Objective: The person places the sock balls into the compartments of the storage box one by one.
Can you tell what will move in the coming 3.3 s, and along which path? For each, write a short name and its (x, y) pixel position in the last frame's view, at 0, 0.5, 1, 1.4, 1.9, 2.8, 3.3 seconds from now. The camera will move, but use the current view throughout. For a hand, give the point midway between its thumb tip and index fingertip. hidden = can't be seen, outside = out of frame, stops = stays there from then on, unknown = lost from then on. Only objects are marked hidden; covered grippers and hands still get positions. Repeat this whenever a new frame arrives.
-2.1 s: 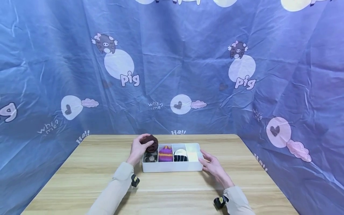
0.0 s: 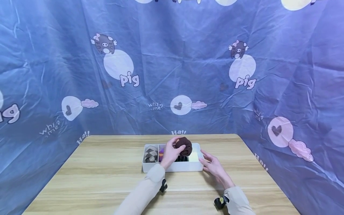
dark brown sock ball: (184, 147) (188, 147) (193, 149) (194, 151) (194, 151) (194, 153) (194, 155)
left hand: (187, 143) (192, 143) (196, 146) (197, 150) stops

